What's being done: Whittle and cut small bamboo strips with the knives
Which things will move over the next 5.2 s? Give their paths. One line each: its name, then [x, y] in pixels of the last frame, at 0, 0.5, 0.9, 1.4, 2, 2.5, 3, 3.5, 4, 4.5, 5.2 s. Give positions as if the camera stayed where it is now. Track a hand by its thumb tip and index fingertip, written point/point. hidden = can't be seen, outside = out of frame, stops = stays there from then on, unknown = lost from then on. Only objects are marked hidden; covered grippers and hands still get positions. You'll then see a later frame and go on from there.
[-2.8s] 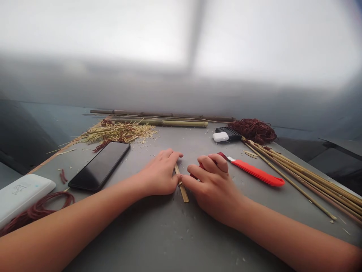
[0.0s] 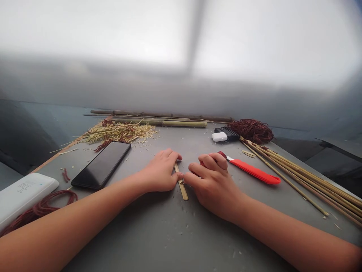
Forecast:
dark red carving knife: [206, 165] [205, 166] [211, 166] [206, 166] [202, 166] [206, 166] [206, 166] [204, 165] [205, 166] [203, 166] [198, 166]
right hand: [194, 173]/[190, 183] [195, 173]/[188, 183] [198, 172]/[197, 184] [192, 173]/[188, 183] [192, 174]/[186, 184] [194, 173]/[186, 182] [193, 173]/[188, 182] [192, 173]/[185, 180] [193, 173]/[185, 181] [193, 173]/[183, 181] [186, 177]/[183, 186]

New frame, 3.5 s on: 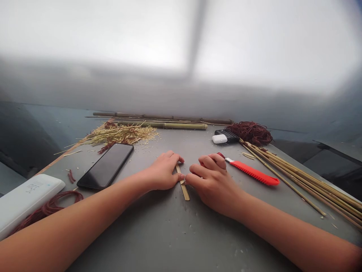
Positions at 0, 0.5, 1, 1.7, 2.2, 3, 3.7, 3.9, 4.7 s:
flat bamboo strip: [183, 183] [183, 183] [182, 183] [182, 178] [183, 183] [183, 183] [186, 192] [187, 168] [180, 165]
dark red carving knife: [206, 166] [206, 168] [205, 168] [198, 168] [206, 166] [209, 166] [220, 157] [245, 159] [264, 152]
bright red utility knife: [251, 171] [251, 171] [251, 171] [251, 171] [251, 171] [251, 171] [251, 171] [246, 168] [226, 152]
left hand: [182, 175]/[183, 165] [181, 175]/[183, 164] [181, 175]/[183, 164] [181, 175]/[183, 163] [183, 176]/[183, 164] [183, 176]/[183, 165] [186, 192]/[174, 186] [190, 171]/[180, 173] [186, 158]/[193, 164]
right hand: [194, 174]/[187, 181] [195, 174]/[187, 182] [195, 174]/[186, 182] [189, 178]/[186, 186] [196, 174]/[191, 183] [196, 174]/[196, 183] [203, 155]/[203, 159] [222, 146]/[224, 148] [218, 146]/[214, 155]

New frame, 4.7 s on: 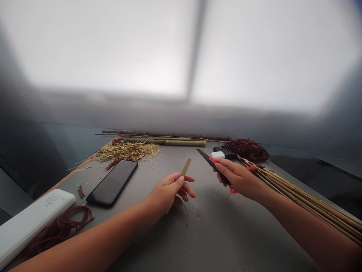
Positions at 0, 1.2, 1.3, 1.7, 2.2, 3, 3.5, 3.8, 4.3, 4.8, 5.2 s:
flat bamboo strip: [180, 181] [186, 180] [187, 183] [190, 186] [190, 189] [192, 188] [192, 189] [191, 189] [189, 191] stops
bright red utility knife: [219, 170] [207, 188] [208, 190] [208, 197] [209, 199] [210, 199] [211, 199] [209, 199] [208, 197] [209, 194] [209, 193]
left hand: [185, 175]/[192, 181] [189, 183]/[187, 191] [192, 191]/[187, 197] [203, 193]/[195, 201] [204, 196]/[196, 207] [204, 197]/[193, 211] unknown
right hand: [213, 164]/[211, 172] [204, 189]/[196, 182] [201, 190]/[194, 182] [198, 195]/[197, 198] [199, 198]/[199, 207] [200, 198]/[208, 212] [198, 198]/[198, 205] [201, 198]/[196, 204] [203, 195]/[199, 201] [205, 193]/[202, 198] [212, 197]/[204, 199]

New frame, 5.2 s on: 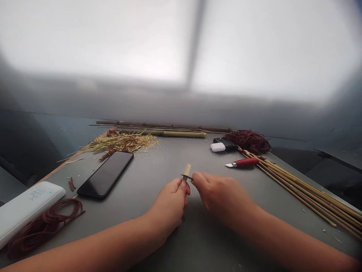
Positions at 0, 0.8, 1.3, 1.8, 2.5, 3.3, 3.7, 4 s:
flat bamboo strip: [184, 183] [183, 183] [183, 184] [184, 184] [182, 184] [185, 187] [176, 187] [177, 178]
bright red utility knife: [208, 185] [207, 184] [209, 185] [206, 185] [208, 186] [207, 186] [213, 177] [227, 176]
left hand: [183, 182]/[187, 193] [182, 183]/[185, 193] [183, 183]/[186, 193] [186, 184]/[188, 195] [183, 183]/[185, 193] [185, 187]/[188, 198] [179, 182]/[185, 190] [180, 175]/[185, 182]
right hand: [210, 189]/[202, 191] [209, 187]/[200, 189] [209, 187]/[201, 189] [208, 188]/[198, 189] [207, 185]/[200, 189] [207, 188]/[199, 190] [201, 172]/[202, 179] [206, 171]/[208, 173]

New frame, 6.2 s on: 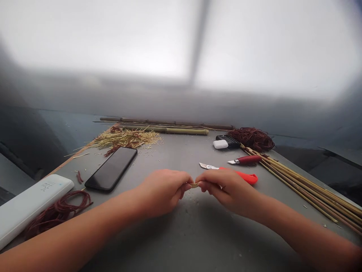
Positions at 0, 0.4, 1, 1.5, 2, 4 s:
flat bamboo strip: [190, 186] [185, 183] [187, 176] [189, 172] [191, 172] [186, 208]
left hand: [183, 188]/[186, 198] [178, 189]/[181, 196] [180, 181]/[186, 190] [192, 172]/[193, 188] [196, 171]/[198, 186] [209, 184]/[200, 191]
right hand: [198, 183]/[197, 192] [195, 183]/[200, 196] [201, 176]/[192, 182] [200, 172]/[195, 177] [202, 169]/[198, 174] [211, 178]/[198, 183]

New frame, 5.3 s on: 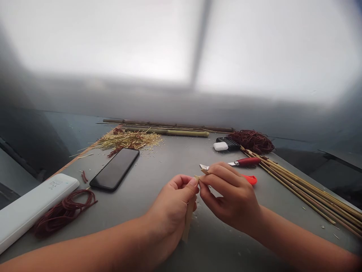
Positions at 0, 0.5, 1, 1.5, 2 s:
flat bamboo strip: [190, 209] [169, 178] [182, 190] [181, 187] [188, 192]
short bamboo offcut: [204, 173] [209, 158] hidden hidden hidden
left hand: [199, 181]/[194, 188] [163, 154]/[165, 157] [178, 169]/[179, 172] [180, 168]/[176, 168] [196, 172]/[191, 167]
right hand: [204, 178]/[203, 192] [203, 163]/[199, 166] [191, 148]/[190, 155] [179, 132]/[171, 132] [214, 152]/[207, 149]

